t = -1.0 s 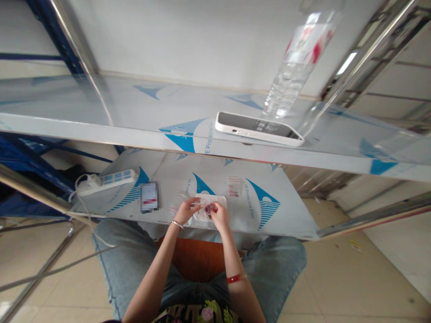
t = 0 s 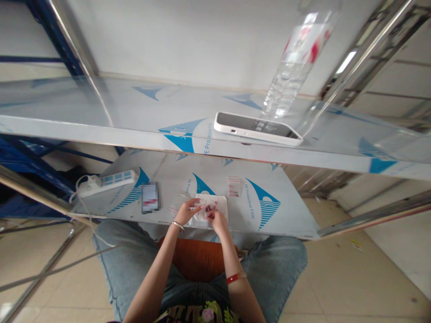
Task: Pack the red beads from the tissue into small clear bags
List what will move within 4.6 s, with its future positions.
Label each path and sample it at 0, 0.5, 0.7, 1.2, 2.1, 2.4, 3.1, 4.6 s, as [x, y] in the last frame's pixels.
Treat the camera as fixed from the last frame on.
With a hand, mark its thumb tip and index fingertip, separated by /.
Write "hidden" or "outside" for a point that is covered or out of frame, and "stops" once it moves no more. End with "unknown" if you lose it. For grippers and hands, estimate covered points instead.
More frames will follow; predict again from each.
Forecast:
left hand: [202, 207]/[201, 201] [203, 207]/[201, 202] [203, 207]/[201, 201] [203, 210]/[202, 202] [201, 208]/[200, 202] [201, 208]/[200, 202] [201, 209]/[200, 202] [201, 216]/[201, 201]
right hand: [208, 218]/[207, 217] [209, 210]/[208, 211] [210, 203]/[209, 204] [204, 204]/[204, 206] [207, 215]/[205, 210] [206, 216]/[205, 215] [206, 216]/[204, 216] [204, 214]/[203, 207]

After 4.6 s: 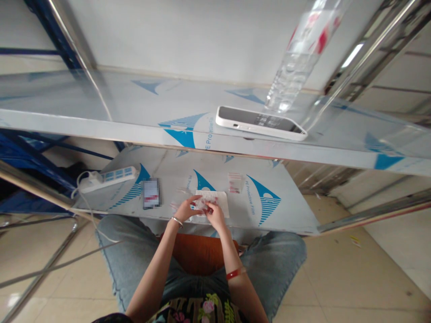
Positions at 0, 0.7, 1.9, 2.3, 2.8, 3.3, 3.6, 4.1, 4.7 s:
right hand: [204, 210]/[203, 203] [209, 213]/[207, 211] [212, 198]/[212, 199] [208, 196]/[208, 197] [204, 198]/[204, 199] [214, 209]/[214, 209] [212, 213]/[212, 213] [211, 209]/[211, 210] [209, 197]/[207, 197]

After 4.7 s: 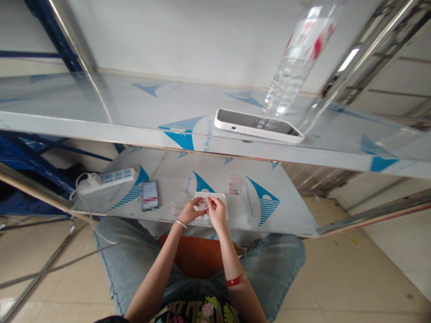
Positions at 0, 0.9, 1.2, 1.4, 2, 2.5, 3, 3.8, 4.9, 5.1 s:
left hand: [208, 210]/[206, 200] [201, 197]/[208, 199] [200, 197]/[202, 199] [197, 196]/[196, 198] [198, 198]/[197, 199] [200, 198]/[199, 200] [205, 199]/[204, 201] [204, 200]/[204, 201] [206, 200]/[205, 209] [206, 200]/[204, 209]
right hand: [208, 199]/[207, 199] [209, 198]/[207, 199] [209, 198]/[209, 199] [210, 198]/[209, 199] [209, 199]/[209, 199] [210, 198]/[210, 199] [207, 199]/[206, 200] [205, 200]/[205, 201] [205, 203]/[211, 212] [205, 204]/[215, 213]

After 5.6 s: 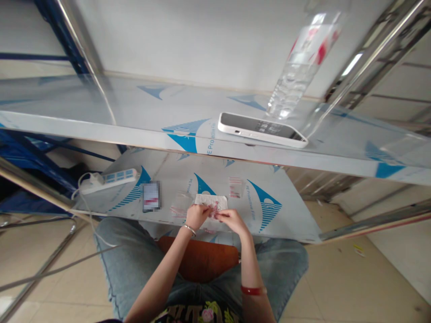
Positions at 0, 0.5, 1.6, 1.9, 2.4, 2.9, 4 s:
small clear zip bag: [213, 214] [231, 219] [235, 184] stops
small clear zip bag: [178, 211] [178, 211] hidden hidden hidden [187, 220] [196, 214]
left hand: [212, 209]/[209, 217] [223, 220]/[226, 212] [180, 209]/[173, 206] [178, 209]/[174, 206] [177, 209]/[175, 206] [176, 199]/[177, 200] [190, 194]/[183, 186]
right hand: [216, 215]/[215, 220] [233, 217]/[228, 216] [233, 187]/[237, 180] [220, 196]/[223, 190] [190, 212]/[190, 206] [184, 213]/[184, 212] [201, 203]/[199, 204]

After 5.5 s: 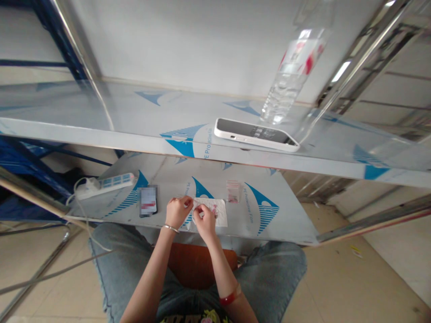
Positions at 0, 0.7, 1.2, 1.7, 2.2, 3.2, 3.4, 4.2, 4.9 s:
small clear zip bag: [193, 215] [199, 212] stops
left hand: [191, 202]/[192, 204] [198, 206]/[200, 205] [197, 214]/[205, 197] [206, 215]/[200, 200] [204, 210]/[198, 200] [204, 211]/[200, 202] stops
right hand: [197, 210]/[195, 212] [202, 207]/[201, 205] [204, 212]/[202, 201] [210, 207]/[208, 202] [212, 220]/[213, 220] stops

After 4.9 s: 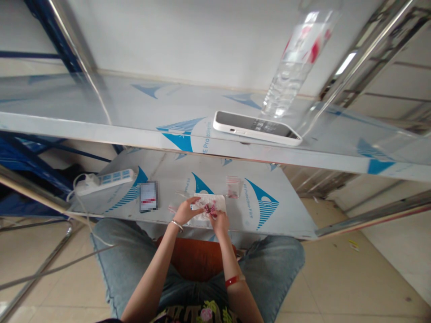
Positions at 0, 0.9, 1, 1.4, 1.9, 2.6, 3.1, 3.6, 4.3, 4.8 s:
right hand: [211, 215]/[210, 214] [213, 213]/[213, 212] [211, 215]/[212, 214] [211, 214]/[211, 213] [208, 202]/[208, 203] [213, 215]/[213, 214] [211, 215]/[210, 214] [211, 203]/[210, 202] [207, 215]/[206, 213] [206, 216]/[205, 215]

